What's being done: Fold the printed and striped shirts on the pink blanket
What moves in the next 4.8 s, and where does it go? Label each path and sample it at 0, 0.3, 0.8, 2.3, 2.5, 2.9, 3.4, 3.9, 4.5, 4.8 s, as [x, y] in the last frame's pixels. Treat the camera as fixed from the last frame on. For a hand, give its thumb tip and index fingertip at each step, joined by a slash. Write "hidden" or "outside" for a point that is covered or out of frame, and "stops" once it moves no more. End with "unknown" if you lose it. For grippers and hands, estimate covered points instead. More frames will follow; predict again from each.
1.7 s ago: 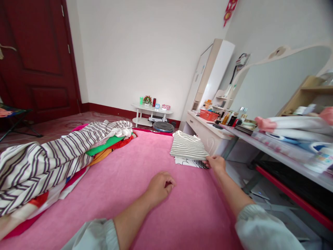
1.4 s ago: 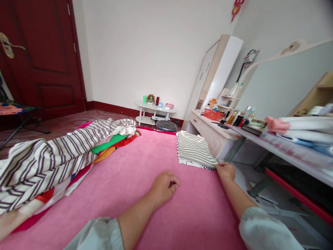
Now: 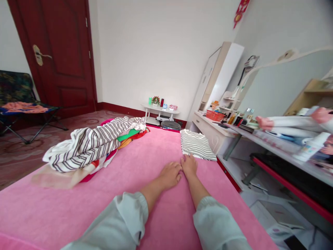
left hand: [181, 175]/[183, 172] [178, 175]/[183, 174] [178, 156]/[181, 150] [185, 152]/[187, 149] [185, 152]/[188, 147] [185, 151]/[189, 148] [184, 151]/[185, 145] [181, 150]/[185, 147] [182, 155]/[186, 155] [185, 167]/[184, 159]
right hand: [183, 158]/[185, 155] [186, 159]/[188, 155] [185, 158]/[191, 151] [185, 158]/[189, 152] [185, 158]/[189, 153] [185, 158]/[188, 153] [185, 158]/[189, 153] [188, 157]/[189, 153] [200, 158]/[209, 156] [202, 156]/[213, 155]

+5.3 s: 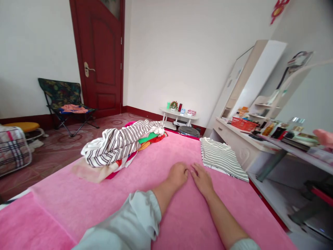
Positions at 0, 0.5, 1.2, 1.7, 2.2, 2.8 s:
cream shirt with double brown stripes: [126, 140] [126, 140] [159, 154] [164, 162] [169, 164] [173, 160]
left hand: [186, 169]/[189, 169] [131, 131]/[130, 127] [182, 135]/[181, 137] [174, 169]/[178, 163] [175, 170]/[177, 161] [177, 184]/[172, 183]
right hand: [192, 170]/[191, 165] [192, 170]/[192, 165] [195, 168]/[195, 164] [187, 171]/[189, 160] [210, 167]/[211, 169] [222, 167]/[222, 167]

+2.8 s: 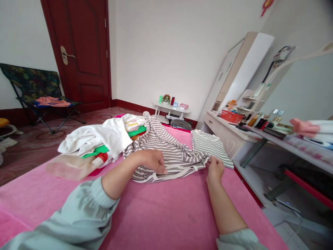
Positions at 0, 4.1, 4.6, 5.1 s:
cream shirt with double brown stripes: [164, 153] [173, 143] [172, 155] [178, 146]
left hand: [166, 175]/[162, 175] [147, 131]/[144, 131] [142, 131]/[142, 130] [142, 128]/[142, 127]
right hand: [210, 156]/[210, 156] [209, 152]/[210, 153] [200, 166]/[207, 169] [209, 155]/[208, 152]

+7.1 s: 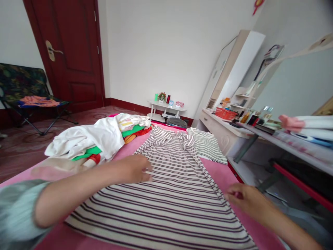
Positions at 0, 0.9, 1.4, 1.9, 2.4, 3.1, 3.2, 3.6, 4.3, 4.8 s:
cream shirt with double brown stripes: [166, 186] [173, 162] [167, 165] [167, 165] [165, 159] [169, 158] [168, 158] [164, 158] [168, 160] [164, 161]
left hand: [149, 178]/[148, 176] [175, 159]/[173, 151] [174, 159]/[173, 151] [168, 150]/[164, 142] [150, 136]/[145, 124] [149, 136]/[147, 131] [149, 136]/[147, 131] [149, 137]/[148, 132] [150, 137]/[151, 134] [151, 137]/[152, 134]

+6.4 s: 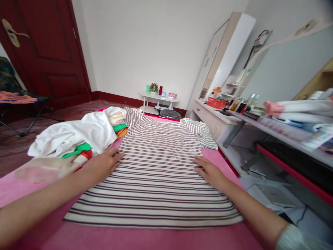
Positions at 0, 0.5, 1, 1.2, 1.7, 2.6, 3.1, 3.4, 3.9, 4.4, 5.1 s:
right hand: [196, 167]/[192, 160] [221, 188]/[216, 179] [203, 171]/[201, 167] [169, 159]/[169, 148] [168, 140]/[167, 134] [166, 132]/[167, 128] [167, 128]/[170, 126] [166, 128]/[168, 123] [166, 129]/[169, 126] unknown

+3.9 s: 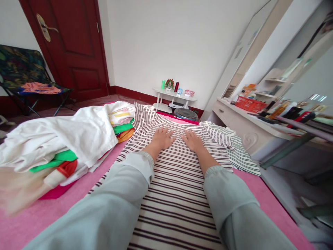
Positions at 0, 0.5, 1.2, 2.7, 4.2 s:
cream shirt with double brown stripes: [176, 170] [176, 170] [176, 170] [164, 177] [189, 166]
left hand: [176, 138]/[173, 131] [171, 150]/[167, 140] [164, 167]/[160, 152] [88, 221]/[96, 206] unknown

